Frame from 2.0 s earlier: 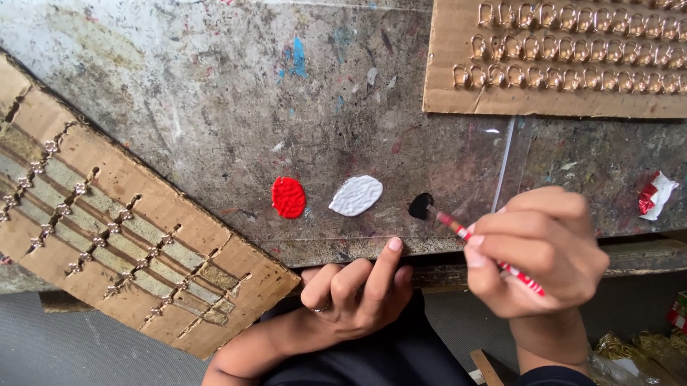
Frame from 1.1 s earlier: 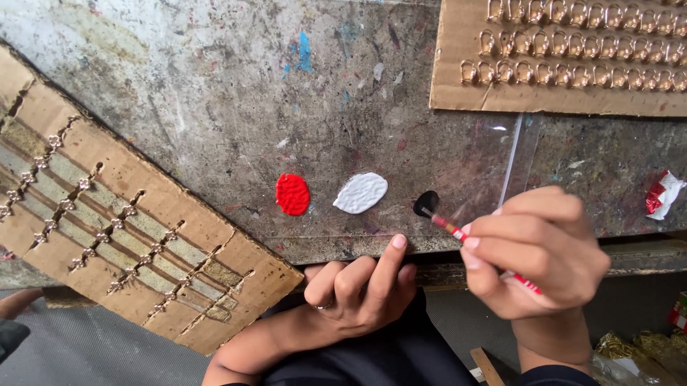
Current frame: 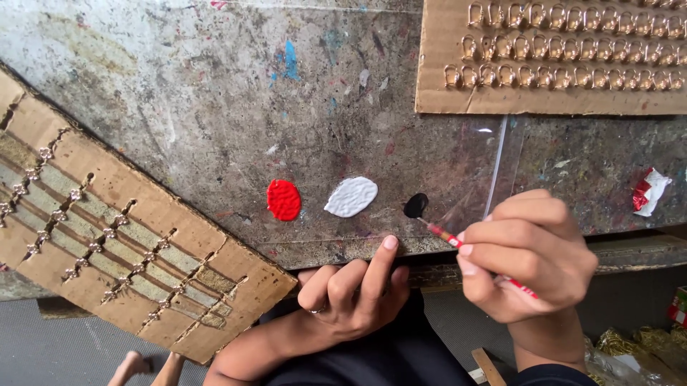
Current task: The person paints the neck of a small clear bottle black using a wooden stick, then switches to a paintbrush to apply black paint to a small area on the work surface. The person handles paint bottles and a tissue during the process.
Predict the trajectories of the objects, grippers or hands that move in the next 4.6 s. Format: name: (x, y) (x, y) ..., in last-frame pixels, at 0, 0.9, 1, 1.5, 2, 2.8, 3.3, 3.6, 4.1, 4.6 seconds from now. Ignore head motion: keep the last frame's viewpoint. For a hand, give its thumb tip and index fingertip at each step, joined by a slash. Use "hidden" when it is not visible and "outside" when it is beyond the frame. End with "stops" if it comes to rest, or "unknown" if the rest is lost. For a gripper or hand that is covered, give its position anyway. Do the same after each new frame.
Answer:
red and white paint tool with thin metal tip: (481, 259) (480, 255) (477, 249) (472, 246) (472, 245) (481, 251) (476, 262) (487, 257) (522, 258) (661, 234)
left hand: (405, 271)/(389, 244) (406, 272)/(389, 244) (406, 272)/(389, 244) (405, 271)/(390, 244) (405, 272)/(389, 244) (405, 273)/(390, 244) (405, 273)/(389, 245) (405, 274)/(389, 245) (405, 276)/(391, 248) (421, 351)/(428, 353)
right hand: (466, 249)/(467, 248) (467, 243)/(470, 245) (465, 245)/(465, 244) (459, 243)/(462, 242) (459, 242)/(460, 241) (468, 242)/(468, 242) (465, 248)/(468, 250) (470, 245)/(472, 249) (508, 252)/(517, 250) (652, 245)/(658, 249)

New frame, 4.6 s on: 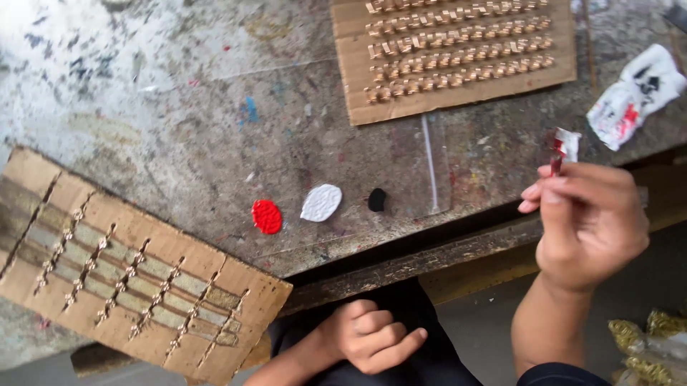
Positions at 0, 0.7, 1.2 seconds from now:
red and white paint tool with thin metal tip: (556, 169) (622, 166) (617, 137)
left hand: (412, 326)/(419, 326) (401, 306)/(397, 279) (379, 304)/(383, 282)
right hand: (553, 180)/(558, 181) (642, 177)/(628, 164) (619, 129)/(626, 132)

